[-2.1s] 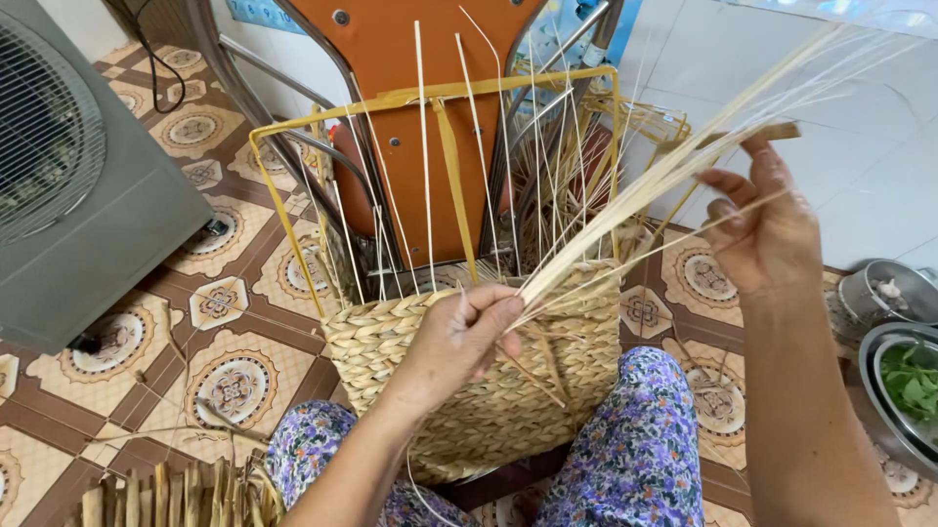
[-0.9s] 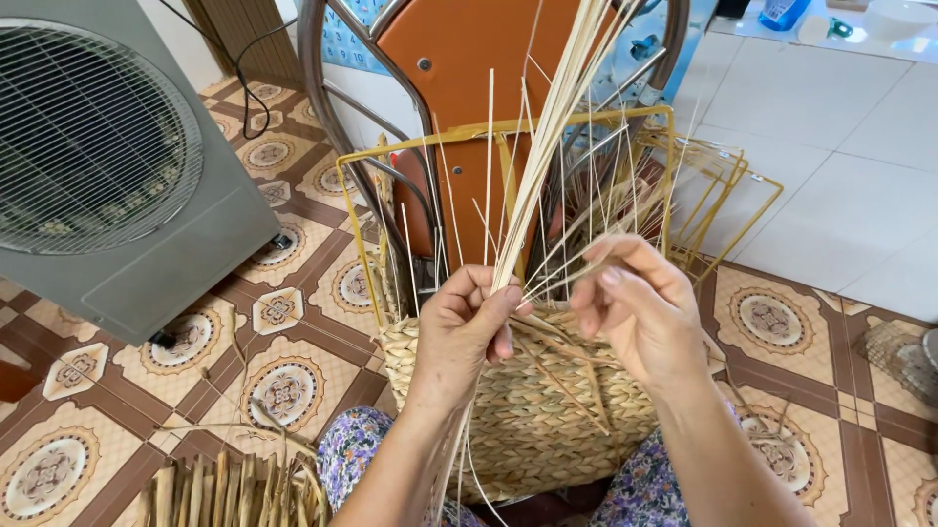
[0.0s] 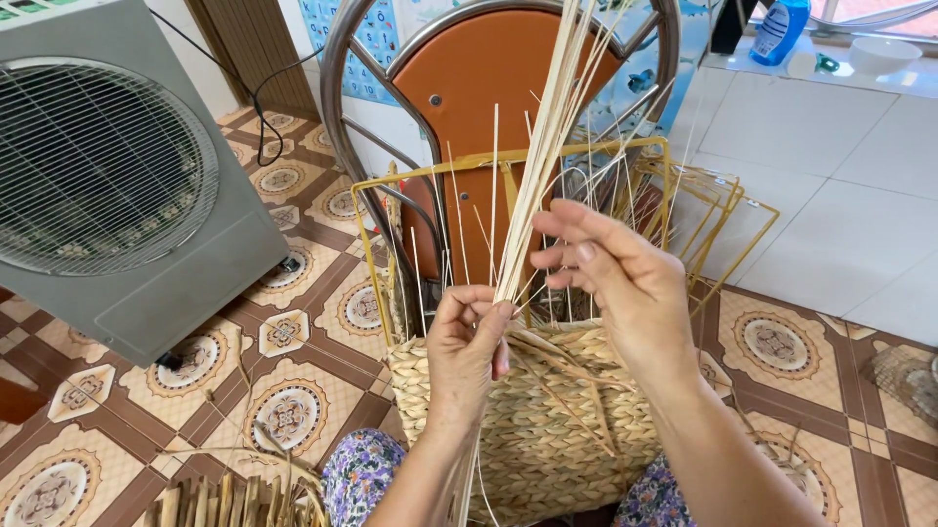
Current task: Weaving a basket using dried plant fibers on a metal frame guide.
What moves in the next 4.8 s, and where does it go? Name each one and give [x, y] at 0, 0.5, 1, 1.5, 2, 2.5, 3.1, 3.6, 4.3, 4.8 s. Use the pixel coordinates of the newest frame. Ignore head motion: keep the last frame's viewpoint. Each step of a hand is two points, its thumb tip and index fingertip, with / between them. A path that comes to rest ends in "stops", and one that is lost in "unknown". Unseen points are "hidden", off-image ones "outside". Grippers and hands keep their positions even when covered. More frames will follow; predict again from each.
bundle of thin pale strips: [531, 198] [517, 196] [514, 201] [498, 202] [492, 196] [473, 228] [486, 221] [485, 236] [491, 229] [493, 224]
left hand: [505, 306]/[499, 300] [495, 308]/[492, 302] [489, 309]/[491, 309] [483, 305]/[489, 308] [481, 305]/[482, 300] [454, 297]/[472, 292] [483, 308]/[481, 289] [491, 314]/[488, 298] stops
right hand: [579, 247]/[555, 211] [568, 210]/[563, 194] [564, 142]/[562, 149] [578, 153]/[572, 151] [594, 155]/[598, 169] [622, 171]/[618, 182] [580, 227]/[567, 219] [464, 182]/[456, 153] [476, 177]/[497, 107] [478, 167]/[483, 134]

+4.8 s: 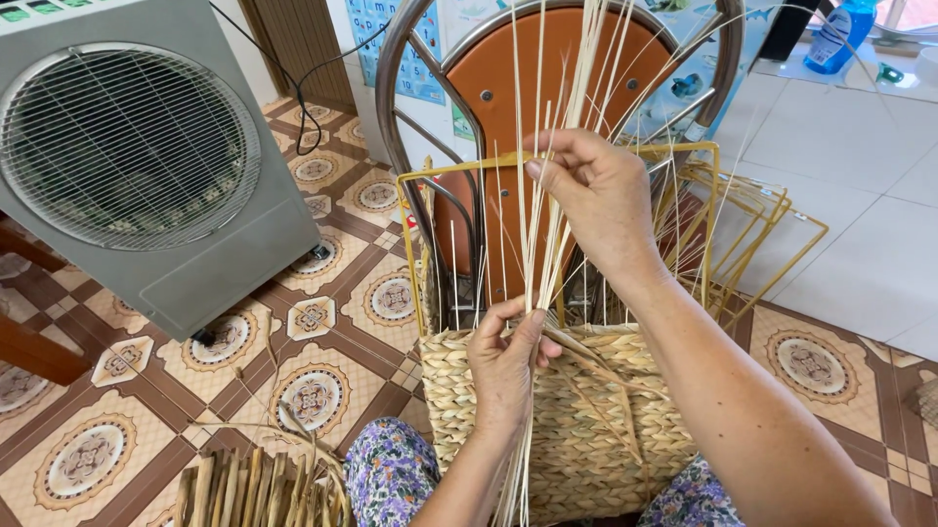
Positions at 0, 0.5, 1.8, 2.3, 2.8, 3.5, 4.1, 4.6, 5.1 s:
bundle of thin pale strips: [545, 227] [544, 229] [562, 223] [630, 223] outside [779, 447] stops
pair of thin pale strips: hidden hidden hidden hidden hidden [578, 389] [475, 348] [488, 340] [497, 325]
left hand: [537, 316]/[536, 303] [534, 312]/[533, 300] [523, 317]/[523, 305] [620, 281]/[620, 240] [874, 516]/[893, 436] [568, 407]/[586, 384] [538, 439]/[532, 397] [519, 406]/[523, 379] [540, 415]/[545, 397]
right hand: [535, 169]/[543, 136] [552, 164]/[562, 165] unknown

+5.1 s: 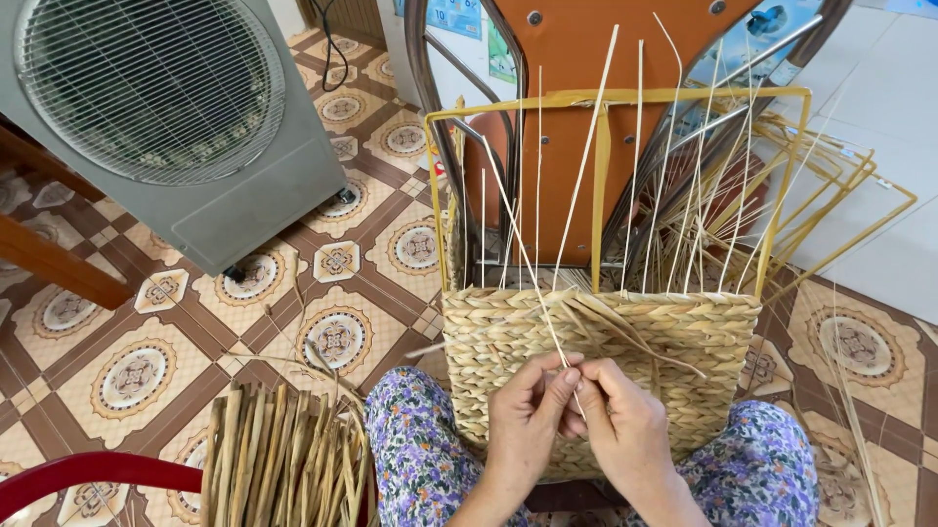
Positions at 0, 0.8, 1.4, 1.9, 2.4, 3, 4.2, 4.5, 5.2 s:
woven basket on yellow metal frame: [594, 373] [594, 373] [594, 373] [594, 373] [594, 373] [594, 373] [593, 389] [598, 390] [599, 396]
pair of thin pale strips: [531, 278] [361, 281] [356, 271] [441, 246] [694, 304] [709, 288] [589, 209] [554, 199] [620, 309]
left hand: [570, 373]/[576, 356] [434, 310]/[448, 317] [426, 307]/[440, 306] [487, 305]/[502, 300] [563, 379]/[564, 336] [593, 419]/[601, 403] [582, 294]/[578, 289] [581, 293]/[579, 281] [592, 313]/[582, 311]
right hand: [579, 381]/[579, 377] [574, 399]/[556, 355] [563, 410]/[535, 401] [556, 417]/[545, 400] [609, 366]/[599, 354] [646, 364]/[641, 354] [607, 282]/[607, 277] [606, 356]/[614, 342] [603, 290]/[610, 284]

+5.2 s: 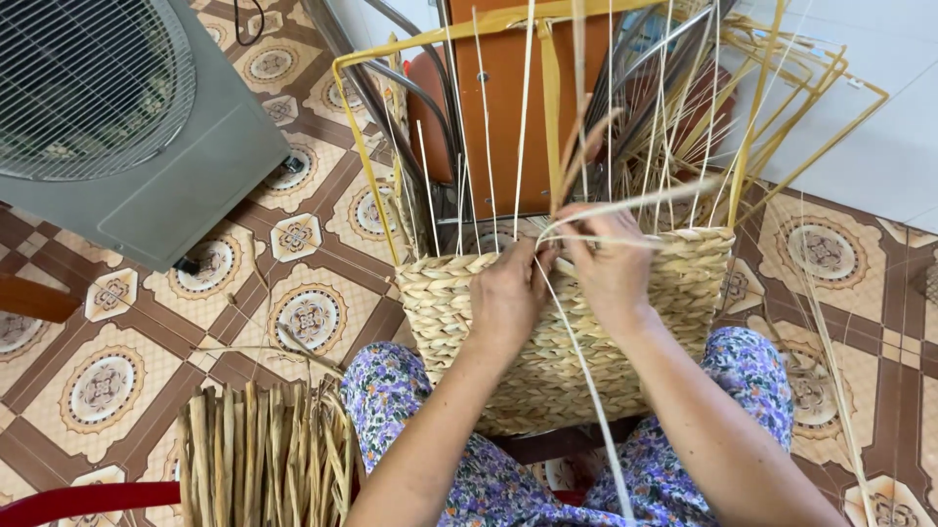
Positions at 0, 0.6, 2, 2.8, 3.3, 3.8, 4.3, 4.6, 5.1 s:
pair of thin pale strips: [572, 242] [607, 141] [528, 120] stops
left hand: [549, 250]/[539, 250] [549, 219]/[550, 220] [571, 230]/[572, 231] [582, 236]/[595, 226] [581, 219]/[581, 211] [598, 227]/[594, 234] [597, 219]/[597, 225] [605, 219]/[613, 215] [518, 267]/[531, 233]
right hand: [555, 224]/[562, 216] [574, 206]/[579, 176] [596, 220]/[583, 206] [642, 235]/[643, 199] [627, 268]/[649, 250] [646, 213]/[630, 196] [617, 234]/[620, 211] [640, 229]/[653, 228] [657, 226]/[664, 225]

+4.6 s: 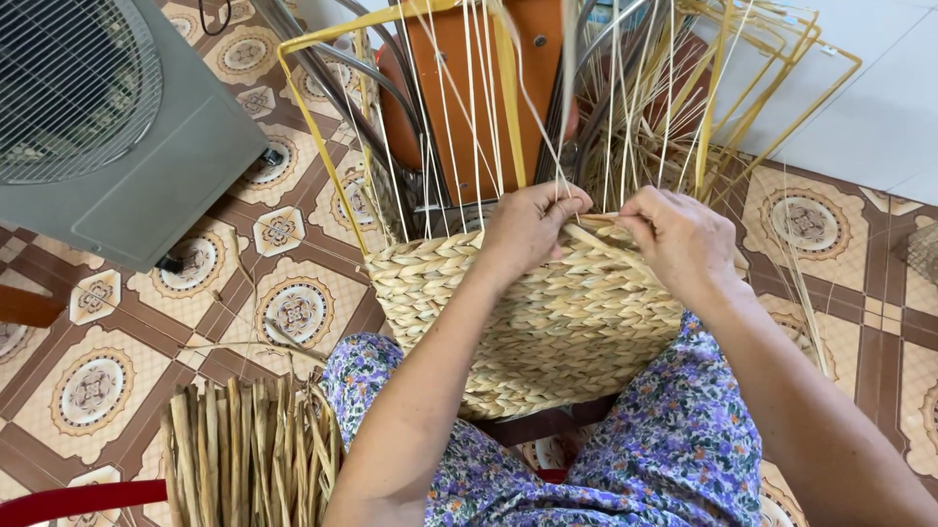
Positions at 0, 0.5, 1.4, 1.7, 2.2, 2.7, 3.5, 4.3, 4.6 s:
thick dried plant stalk: hidden hidden hidden hidden [200, 342] [690, 300] [755, 243] [764, 290] [756, 295]
left hand: [580, 210]/[590, 206] [494, 263]/[505, 227] [255, 402]/[253, 400] [267, 384]/[241, 405] [134, 228]/[145, 227] [600, 259]/[605, 238] [568, 233]/[566, 228] [582, 218]/[585, 216] [586, 223]/[581, 232]
right hand: [617, 219]/[631, 217] [635, 215]/[642, 214] [650, 218]/[650, 211] [647, 233]/[641, 219] [657, 232]/[657, 217] [788, 246]/[775, 243] [609, 218]/[613, 209] [625, 254]/[629, 244] [624, 214]/[624, 205]

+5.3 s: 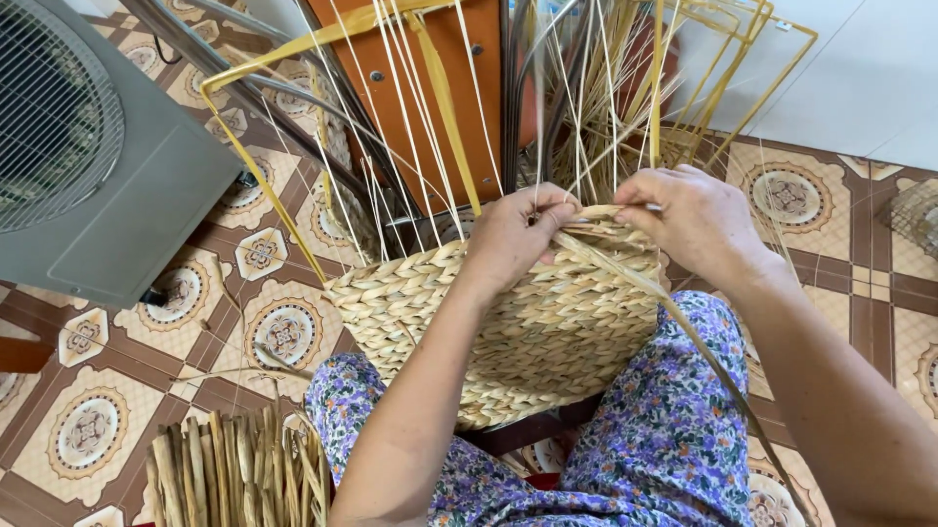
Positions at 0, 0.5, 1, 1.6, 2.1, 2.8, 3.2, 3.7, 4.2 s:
woven basket on yellow metal frame: [503, 325] [504, 324] [508, 321] [502, 323] [504, 317] [505, 326] [501, 326] [502, 322] [542, 303]
thick dried plant stalk: [682, 319] [628, 254] [716, 145] [746, 253] [758, 287] [731, 132] [633, 241] [701, 306] [636, 245]
left hand: [568, 212]/[575, 213] [554, 215]/[552, 179] [574, 215]/[562, 214] [579, 211]/[579, 215] [530, 193]/[535, 167] [604, 210]/[595, 215] [584, 201]/[582, 207] [607, 198]/[613, 196] [433, 338]/[430, 313]
right hand: [615, 218]/[622, 197] [594, 260]/[602, 211] [605, 212]/[605, 201] [618, 210]/[605, 198] [595, 213]/[595, 200] [631, 194]/[635, 191] [620, 188]/[613, 182] [641, 205]/[652, 195] [699, 212]/[698, 207]

